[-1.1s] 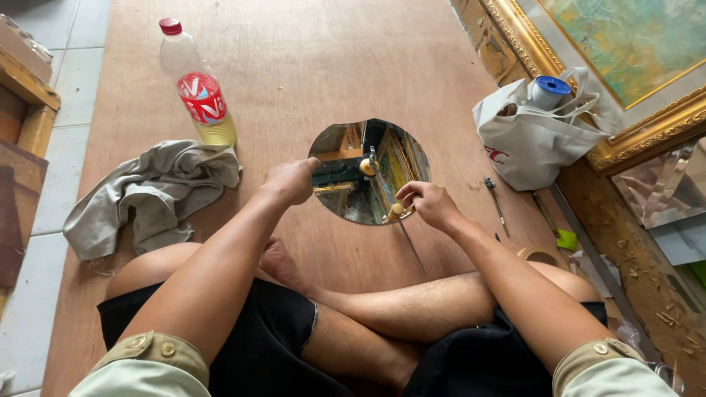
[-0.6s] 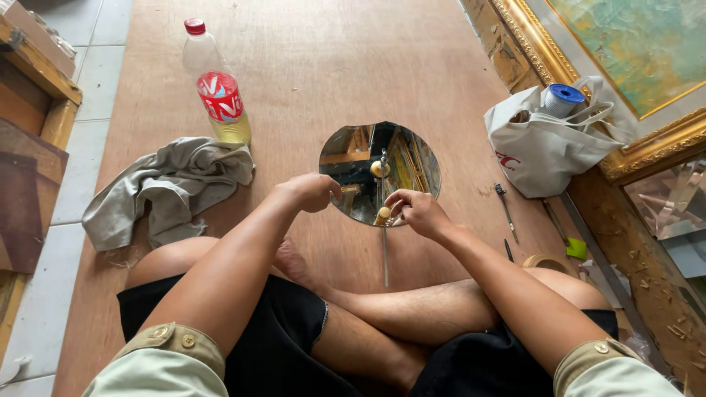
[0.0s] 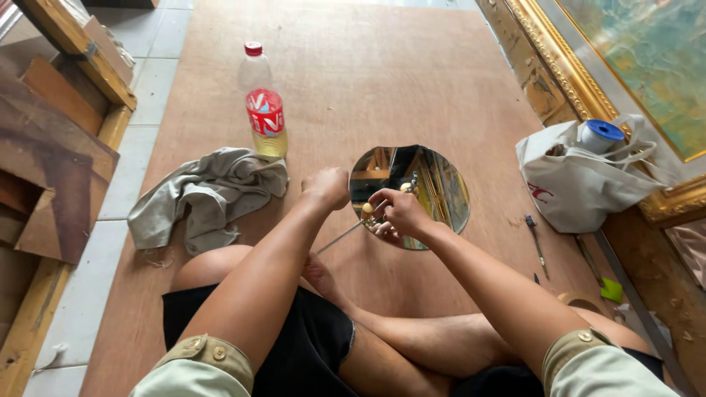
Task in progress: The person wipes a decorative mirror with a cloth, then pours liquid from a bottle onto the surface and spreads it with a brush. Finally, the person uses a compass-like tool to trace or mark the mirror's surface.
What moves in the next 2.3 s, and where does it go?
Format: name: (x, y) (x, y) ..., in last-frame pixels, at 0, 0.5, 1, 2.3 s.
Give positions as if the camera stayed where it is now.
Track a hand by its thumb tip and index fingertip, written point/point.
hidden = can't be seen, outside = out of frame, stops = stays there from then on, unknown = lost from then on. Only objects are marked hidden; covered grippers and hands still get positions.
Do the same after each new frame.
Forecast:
metal compass-like circle cutter with wooden knobs: (378, 207) (363, 170) (383, 165) (432, 164)
left hand: (341, 190)/(343, 190) (330, 180)/(334, 182) (334, 175)/(339, 170) (334, 174)/(343, 166)
right hand: (388, 211)/(365, 204) (375, 167)/(355, 160) (390, 143)/(376, 136) (464, 150)/(445, 142)

